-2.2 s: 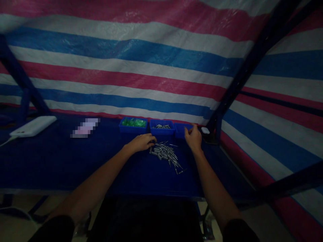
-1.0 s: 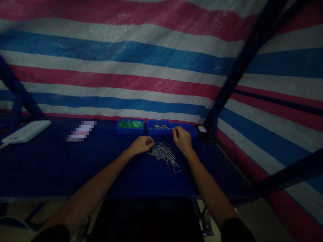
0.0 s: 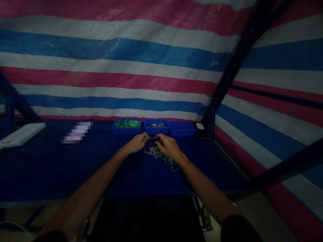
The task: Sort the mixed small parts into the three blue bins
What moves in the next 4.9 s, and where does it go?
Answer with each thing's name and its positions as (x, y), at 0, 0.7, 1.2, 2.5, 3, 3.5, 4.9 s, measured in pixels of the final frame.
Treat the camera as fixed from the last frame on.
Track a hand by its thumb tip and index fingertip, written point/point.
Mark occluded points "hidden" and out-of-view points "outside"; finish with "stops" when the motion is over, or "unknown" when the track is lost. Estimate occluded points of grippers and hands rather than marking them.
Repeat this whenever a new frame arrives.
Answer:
thin metal nail: (153, 138) (178, 122) hidden hidden hidden hidden hidden
short metal sleeve: hidden (144, 150) (151, 141) hidden hidden hidden hidden
short metal sleeve: hidden hidden hidden (150, 149) (144, 136) (146, 135) hidden
left hand: (148, 137)/(148, 141) (143, 150)/(147, 147) (149, 141)/(149, 144) (149, 150)/(149, 150) (142, 133)/(141, 141) (144, 134)/(144, 136) (145, 134)/(144, 142)
right hand: (156, 143)/(155, 138) (181, 124)/(183, 125) (153, 145)/(152, 141) (152, 134)/(154, 128) (146, 139)/(145, 137) (145, 138)/(145, 134) (148, 140)/(146, 138)

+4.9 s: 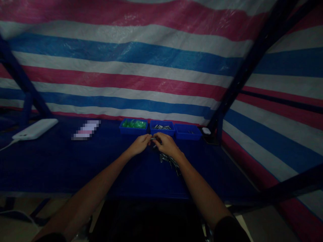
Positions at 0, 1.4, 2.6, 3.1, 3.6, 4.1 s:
short metal sleeve: hidden hidden (155, 136) (181, 121) hidden hidden
left hand: (151, 135)/(150, 143) (156, 149)/(154, 144) (154, 139)/(155, 139) (160, 160)/(164, 158) (156, 141)/(157, 140) (153, 136)/(154, 135)
right hand: (154, 141)/(152, 139) (168, 123)/(170, 117) (156, 137)/(156, 137) (176, 125)/(176, 119) (161, 135)/(160, 133) (156, 139)/(157, 145)

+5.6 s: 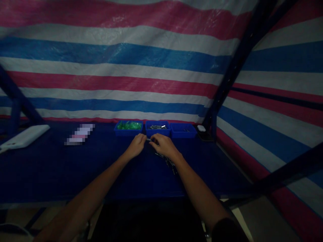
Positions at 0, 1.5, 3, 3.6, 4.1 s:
pile of small metal parts: (167, 160) (167, 160) (167, 160) (173, 159) (163, 152)
left hand: (147, 136)/(147, 142) (160, 156)/(160, 155) (153, 145)/(153, 137) (179, 165)/(177, 145) (164, 144)/(167, 143)
right hand: (150, 143)/(151, 140) (171, 127)/(171, 127) (158, 134)/(157, 138) (173, 147)/(175, 129) (161, 165)/(165, 137)

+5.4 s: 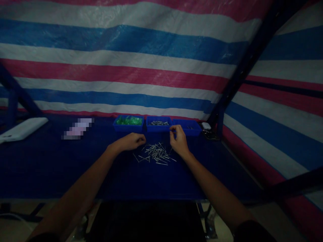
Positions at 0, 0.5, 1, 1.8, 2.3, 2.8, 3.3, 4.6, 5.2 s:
left hand: (144, 143)/(145, 144) (141, 144)/(144, 144) (142, 144)/(144, 144) (152, 136)/(154, 135) (152, 136)/(152, 135) (151, 134)/(151, 136) (148, 140)/(150, 139) (149, 145)/(151, 144) (150, 137)/(152, 138)
right hand: (170, 132)/(168, 129) (167, 138)/(163, 138) (159, 142)/(156, 139) (160, 137)/(158, 138) (160, 137)/(158, 138) (161, 136)/(160, 139) (187, 123)/(190, 119) (184, 122)/(186, 119) (156, 141)/(155, 141)

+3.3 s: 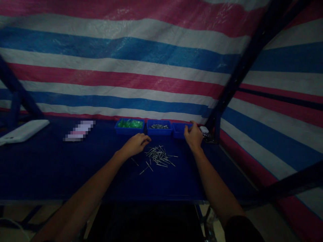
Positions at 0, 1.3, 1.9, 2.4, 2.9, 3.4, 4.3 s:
left hand: (149, 142)/(151, 142) (150, 148)/(151, 147) (151, 139)/(153, 140) (146, 153)/(146, 152) (152, 141)/(150, 147) (149, 149)/(149, 150) (147, 159)/(151, 156)
right hand: (187, 127)/(189, 123) (184, 125)/(185, 123) (157, 143)/(155, 143) (180, 132)/(188, 126) (155, 145)/(155, 145) (182, 131)/(188, 126) (188, 127)/(194, 126)

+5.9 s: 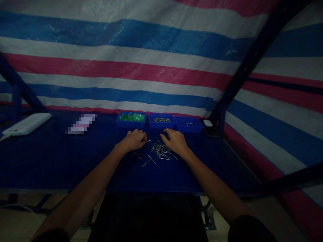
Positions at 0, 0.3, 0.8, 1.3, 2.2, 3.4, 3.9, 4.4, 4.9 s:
thin metal nail: (148, 141) (155, 139) (164, 125) hidden hidden hidden hidden hidden hidden
thin metal nail: hidden hidden hidden hidden hidden (152, 146) (154, 133) (179, 118) hidden
left hand: (145, 142)/(146, 142) (151, 138)/(152, 140) (150, 134)/(153, 129) (142, 143)/(142, 145) (151, 142)/(149, 143) (150, 146)/(148, 144) (152, 130)/(150, 134) (152, 142)/(157, 140) (151, 132)/(151, 137)
right hand: (162, 134)/(163, 133) (158, 140)/(158, 134) (171, 127)/(170, 126) (170, 129)/(171, 124) (192, 121)/(195, 121) (185, 119)/(188, 118) (157, 137)/(156, 135) (182, 120)/(182, 121) (158, 137)/(159, 132)

